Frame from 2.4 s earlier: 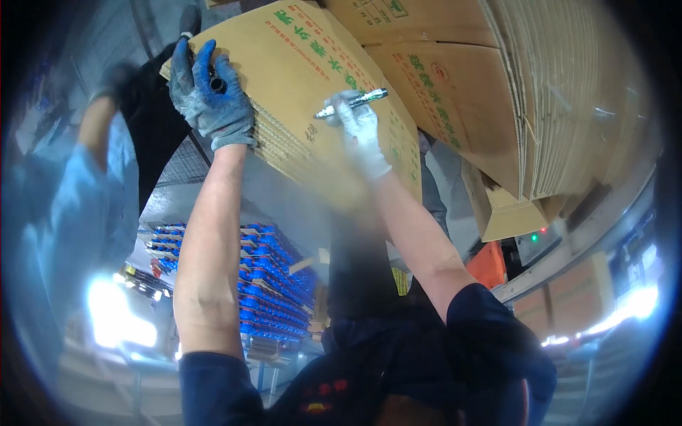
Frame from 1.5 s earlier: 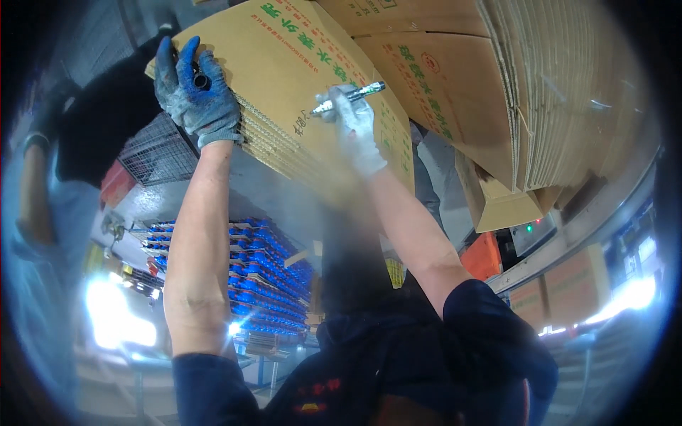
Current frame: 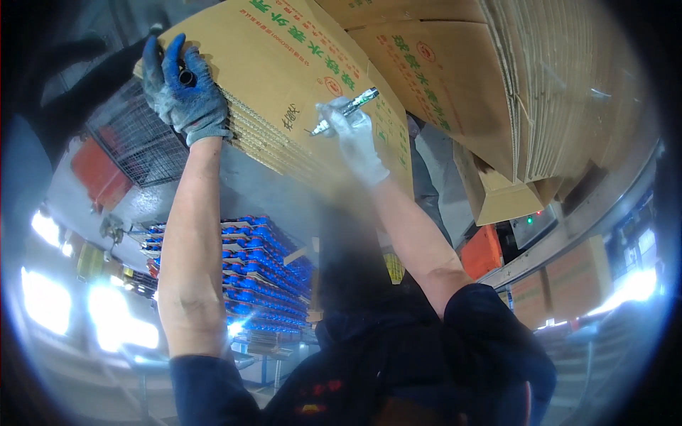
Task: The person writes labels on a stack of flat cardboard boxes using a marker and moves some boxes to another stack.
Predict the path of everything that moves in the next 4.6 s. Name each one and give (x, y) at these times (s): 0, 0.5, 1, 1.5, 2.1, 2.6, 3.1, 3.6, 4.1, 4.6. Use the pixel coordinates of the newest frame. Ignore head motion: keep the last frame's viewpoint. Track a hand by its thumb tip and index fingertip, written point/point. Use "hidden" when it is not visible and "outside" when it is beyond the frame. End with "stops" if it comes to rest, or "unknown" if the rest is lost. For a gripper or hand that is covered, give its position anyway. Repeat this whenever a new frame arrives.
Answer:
marker pen: (345, 112) (362, 114) (459, 130) (328, 100) (331, 101) (328, 99) (336, 94) (330, 95) stops
black marker cap: (186, 78) (187, 79) (191, 71) (192, 64) (192, 65) (190, 66) stops
flat printed cardboard box: (293, 91) (293, 91) (429, 57) (429, 74) stops
right hand: (326, 107)/(329, 109) (336, 116)/(339, 108) (420, 107)/(418, 88) (307, 102)/(307, 103) (311, 101)/(309, 104) (311, 96)/(310, 99) (315, 91)/(315, 93) (312, 92)/(311, 96) (311, 87)/(311, 93) (312, 83)/(311, 91)

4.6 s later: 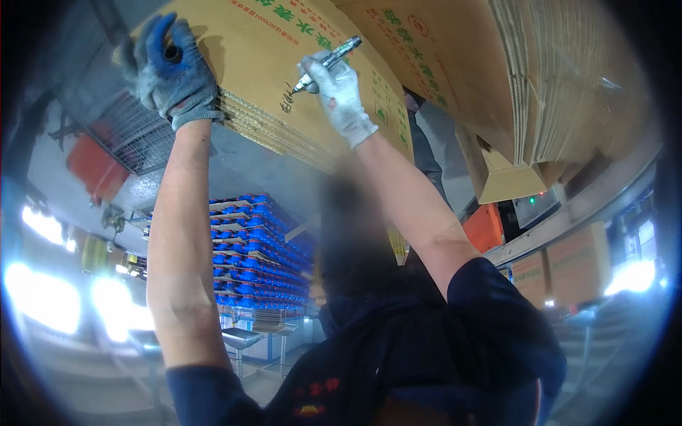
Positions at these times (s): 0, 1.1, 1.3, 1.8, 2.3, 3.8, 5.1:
marker pen: (326, 65) (339, 80) (350, 81) (431, 117) (322, 87) (330, 83) (326, 73)
flat printed cardboard box: (293, 69) (293, 69) (293, 69) (434, 59) stops
left hand: (189, 22)/(175, 17) (190, 20)/(174, 16) (193, 15)/(175, 10) (193, 13)/(162, 6) (191, 14)/(171, 8) (187, 17)/(172, 13) (188, 18)/(173, 16)
right hand: (307, 58)/(306, 66) (319, 76)/(321, 82) (328, 78)/(330, 78) (395, 97)/(390, 76) (299, 88)/(303, 88) (311, 78)/(312, 83) (308, 69)/(310, 73)

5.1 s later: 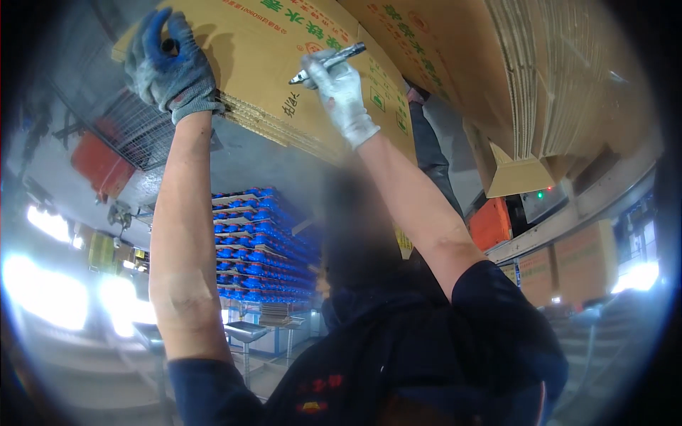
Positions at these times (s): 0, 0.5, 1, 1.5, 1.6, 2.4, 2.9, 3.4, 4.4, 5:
marker pen: (328, 63) (336, 65) (342, 82) (355, 87) (327, 123) (321, 79) (320, 80) (321, 78) (324, 74) (322, 71)
right hand: (309, 59)/(311, 63) (313, 60)/(315, 67) (320, 80)/(322, 88) (320, 90)/(324, 87) (313, 123)/(316, 108) (295, 80)/(298, 83) (297, 82)/(300, 85) (298, 77)/(302, 83) (301, 74)/(304, 81) (300, 71)/(303, 76)

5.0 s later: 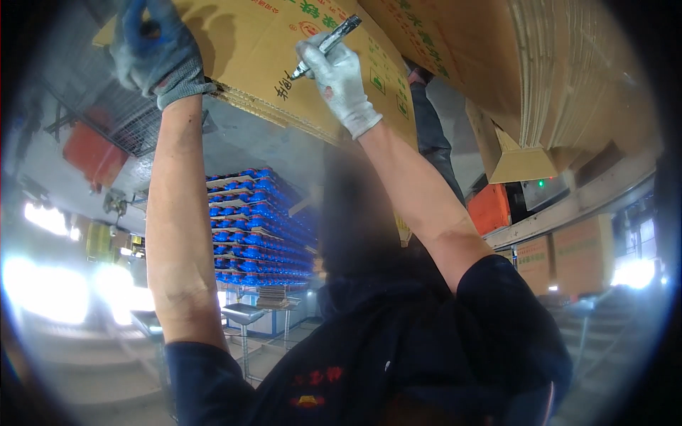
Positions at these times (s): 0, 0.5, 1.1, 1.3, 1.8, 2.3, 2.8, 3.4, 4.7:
marker pen: (325, 47) (329, 46) (340, 55) (341, 60) (352, 56) (477, 98) (345, 70) (346, 73) (352, 67)
black marker cap: (150, 30) (150, 30) (148, 32) (151, 30) (151, 26) (175, 15) (181, 9) stops
flat printed cardboard box: (286, 53) (286, 53) (286, 53) (286, 53) (286, 53) (447, 35) (464, 56) stops
right hand: (301, 47)/(304, 52) (303, 42)/(305, 47) (316, 50)/(313, 57) (315, 60)/(317, 68) (326, 57)/(329, 57) (432, 73)/(441, 55) (322, 63)/(322, 68) (316, 73)/(319, 78) (325, 64)/(325, 68)

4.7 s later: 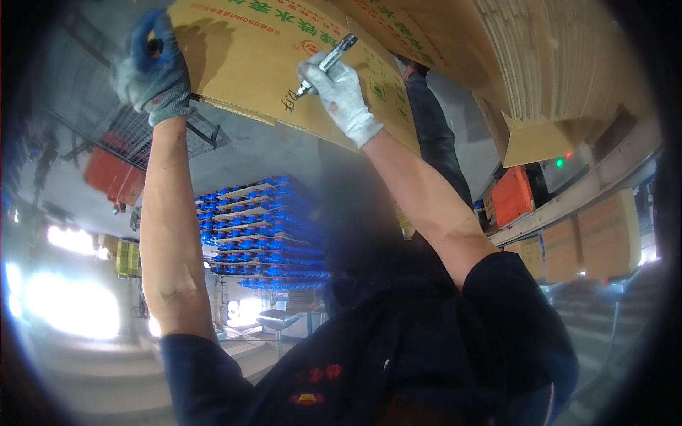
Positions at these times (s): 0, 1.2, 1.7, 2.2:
marker pen: (326, 65) (327, 61) (338, 65) (344, 72)
right hand: (299, 68)/(301, 71) (303, 61)/(307, 69) (310, 67)/(313, 72) (322, 71)/(325, 77)

